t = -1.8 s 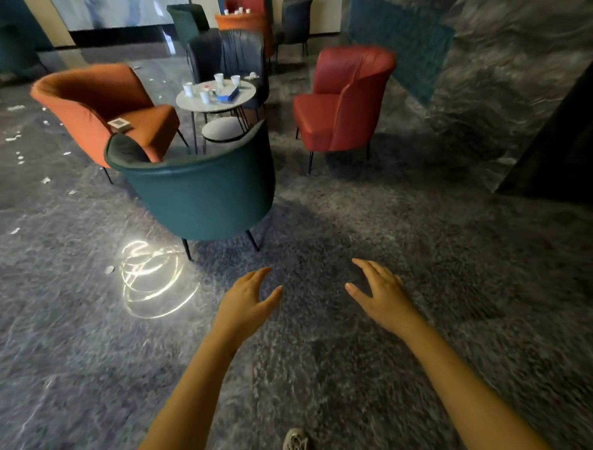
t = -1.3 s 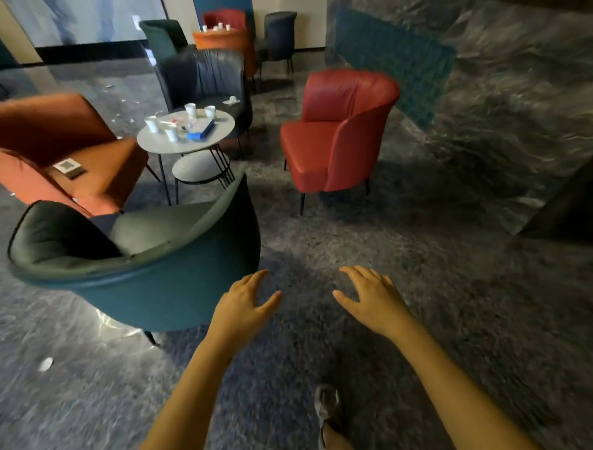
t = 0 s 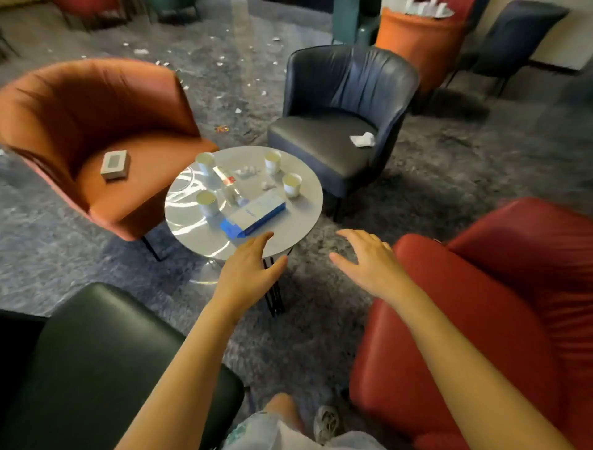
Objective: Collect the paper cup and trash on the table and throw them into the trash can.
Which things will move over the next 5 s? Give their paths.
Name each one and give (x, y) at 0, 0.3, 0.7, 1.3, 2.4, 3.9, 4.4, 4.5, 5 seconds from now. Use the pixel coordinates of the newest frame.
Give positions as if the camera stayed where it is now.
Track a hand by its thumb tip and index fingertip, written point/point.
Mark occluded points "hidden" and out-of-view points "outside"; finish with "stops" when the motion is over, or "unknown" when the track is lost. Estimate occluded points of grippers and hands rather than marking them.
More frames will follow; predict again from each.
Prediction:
white paper cup: (208, 203) (208, 203) (208, 203) (208, 203) (209, 199) (190, 171) (176, 155) (178, 157) (201, 170)
large crumpled tissue: (246, 172) (246, 172) (246, 172) (246, 172) (246, 175) (188, 162) (174, 143) (176, 145) (199, 158)
small crumpled tissue: (268, 186) (268, 186) (268, 186) (268, 186) hidden (193, 191) (178, 179) (180, 181) (205, 195)
left hand: (284, 252)/(270, 226) (253, 196)/(238, 183) (237, 152)/(225, 146) (222, 180)/(203, 173) (217, 198)/(196, 185) (199, 168)/(179, 159) (188, 150)/(164, 144) (188, 152)/(166, 146) (210, 166)/(191, 158)
right hand: (328, 252)/(336, 229) (289, 190)/(290, 175) (267, 149)/(268, 138) (250, 176)/(248, 168) (249, 172)/(248, 174) (200, 169)/(204, 154) (191, 175)/(190, 160) (188, 173)/(187, 160) (203, 176)/(203, 155)

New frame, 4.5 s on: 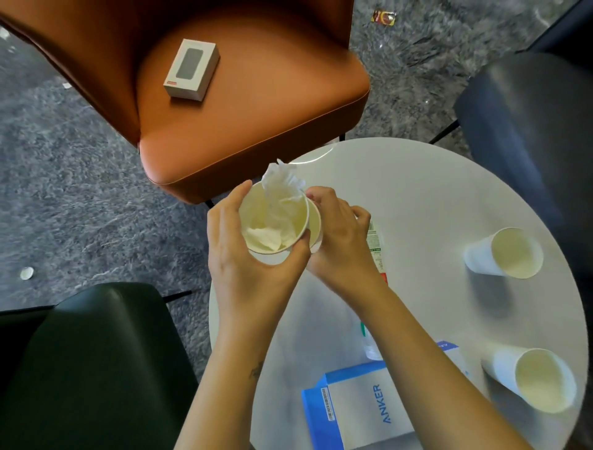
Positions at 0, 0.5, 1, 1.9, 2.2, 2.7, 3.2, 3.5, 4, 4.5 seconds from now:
white paper cup: (273, 221) (322, 280) (467, 286) (530, 234) (533, 262) (512, 293) (535, 335) (538, 346) (440, 334) (314, 331)
white paper cup: (313, 225) (323, 305) (454, 315) (547, 242) (522, 291) (525, 302) (544, 331) (560, 349) hidden hidden
white paper cup: (506, 253) (506, 253) (506, 253) (494, 252) (537, 272) (539, 309) (570, 345) (578, 357) hidden hidden
white paper cup: (532, 377) (532, 377) (532, 377) (532, 377) (532, 377) (532, 377) (520, 364) (544, 353) (427, 359) hidden
large crumpled tissue: (283, 188) (332, 251) (471, 256) (531, 207) (533, 239) (513, 270) (535, 303) (545, 315) (445, 305) (319, 305)
small crumpled tissue: (265, 238) (305, 282) (398, 284) (438, 242) (445, 269) (430, 294) (433, 316) (439, 325) (378, 318) (295, 325)
left hand: (307, 232)/(252, 182) (351, 295)/(308, 237) (494, 303)/(451, 245) (553, 243)/(503, 200) (555, 276)/(509, 228) (545, 306)/(490, 257) (566, 344)/(513, 289) (570, 369)/(524, 300) (461, 343)/(433, 294) (347, 333)/(301, 295)
right hand: (287, 242)/(299, 200) (316, 311)/(346, 242) (495, 285)/(525, 226) (464, 265)/(479, 225) (487, 283)/(500, 234) (561, 333)/(558, 300) (494, 389)/(517, 335) (497, 365)/(516, 317) (409, 360)/(429, 293) (349, 335)/(352, 298)

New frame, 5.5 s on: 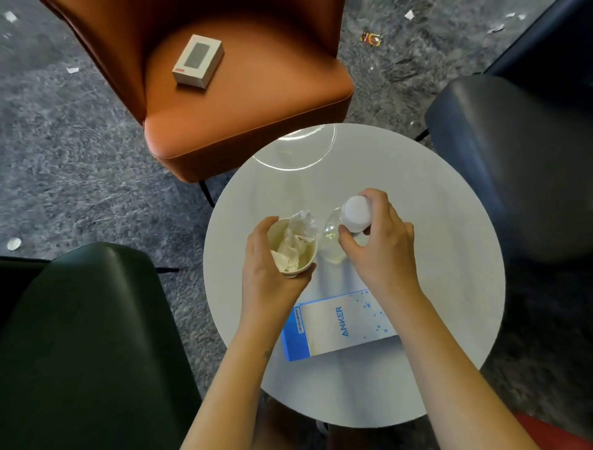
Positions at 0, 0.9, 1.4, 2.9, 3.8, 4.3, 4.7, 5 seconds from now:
white paper cup: (292, 248) (274, 271) (281, 296) (234, 209) (67, 383) hidden hidden hidden
large crumpled tissue: (301, 229) (282, 255) (290, 279) (241, 187) (43, 358) hidden hidden hidden
small crumpled tissue: (284, 260) (270, 288) (279, 315) (227, 222) (54, 437) hidden hidden hidden
clear plastic bottle: (341, 232) (343, 235) (343, 235) (336, 223) (367, 261) outside hidden hidden
blue and white Anker box: (345, 322) (345, 322) (373, 320) (344, 268) (266, 329) outside hidden hidden
left hand: (315, 265)/(280, 218) (303, 282)/(263, 248) (314, 306)/(267, 275) (270, 214)/(214, 176) (142, 362)/outside unknown
right hand: (335, 226)/(355, 197) (328, 328)/(329, 284) (364, 343)/(361, 283) (320, 273)/(325, 245) (233, 343)/(204, 263) unknown

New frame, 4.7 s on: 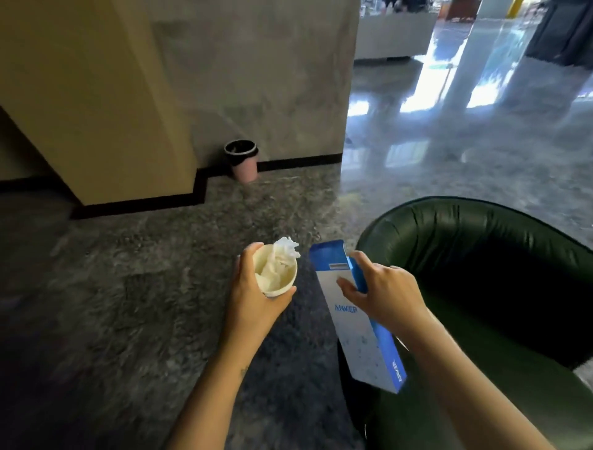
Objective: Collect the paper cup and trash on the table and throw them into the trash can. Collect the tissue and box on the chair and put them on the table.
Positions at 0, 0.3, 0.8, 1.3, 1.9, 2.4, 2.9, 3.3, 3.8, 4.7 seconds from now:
white paper cup: (274, 271) (195, 223) (187, 127) (190, 85) (218, 99) (227, 135) (233, 144) (233, 146) (233, 146) hidden
large crumpled tissue: (284, 252) (199, 207) (189, 116) (192, 78) (219, 94) (228, 130) (234, 139) hidden hidden hidden
small crumpled tissue: (266, 282) (188, 229) (184, 128) hidden hidden hidden hidden hidden hidden hidden
clear plastic bottle: (446, 366) (301, 257) (246, 148) (235, 106) (246, 105) (244, 139) (243, 135) (240, 134) (244, 143) hidden
blue and white Anker box: (358, 317) (271, 244) (229, 149) (225, 108) (239, 107) (240, 137) (242, 142) (242, 142) (242, 142) hidden
left hand: (294, 287)/(267, 247) (212, 232)/(185, 203) (197, 129)/(182, 114) (197, 85)/(188, 77) (222, 95)/(217, 94) (229, 131)/(226, 128) (234, 140)/(232, 138) (232, 140)/(231, 139) (231, 137)/(231, 136) (274, 61)/(281, 58)
right hand: (338, 276)/(349, 253) (250, 210)/(259, 193) (213, 123)/(222, 117) (215, 87)/(222, 84) (236, 94)/(242, 92) (239, 131)/(244, 131) (243, 126)/(248, 126) (245, 123)/(247, 122) (241, 136)/(244, 137) (276, 67)/(282, 68)

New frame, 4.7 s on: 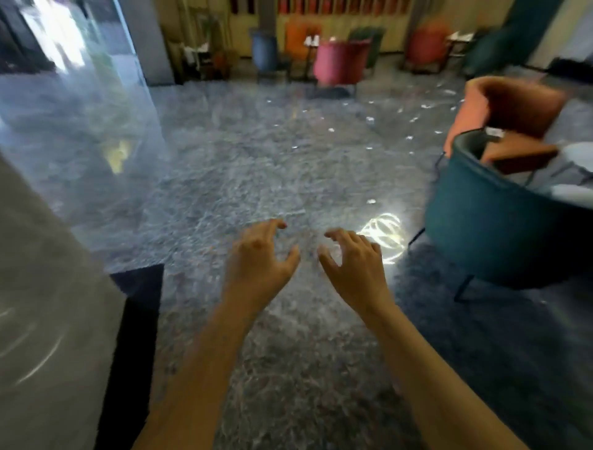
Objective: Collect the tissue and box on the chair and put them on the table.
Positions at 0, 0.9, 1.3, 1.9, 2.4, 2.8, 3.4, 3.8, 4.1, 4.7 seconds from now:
left hand: (295, 244)/(283, 223) outside outside outside outside outside outside outside outside outside
right hand: (319, 245)/(324, 231) outside outside outside outside outside outside outside outside outside

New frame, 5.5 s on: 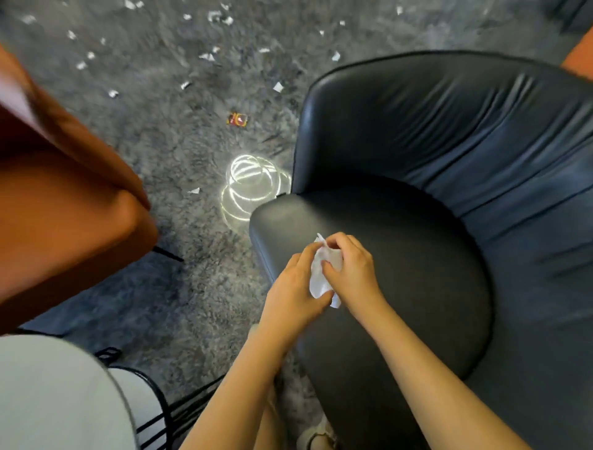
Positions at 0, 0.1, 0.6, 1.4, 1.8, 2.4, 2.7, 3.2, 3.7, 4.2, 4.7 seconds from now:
white tissue sheet: (324, 271) (290, 244) (27, 107) outside outside outside outside outside outside outside hidden
left hand: (337, 283)/(324, 238) (304, 258)/(291, 213) (22, 119)/(39, 121) outside outside outside outside outside outside outside outside
right hand: (320, 250)/(323, 249) (286, 227)/(290, 225) (23, 117)/(36, 118) outside outside outside outside outside outside outside outside

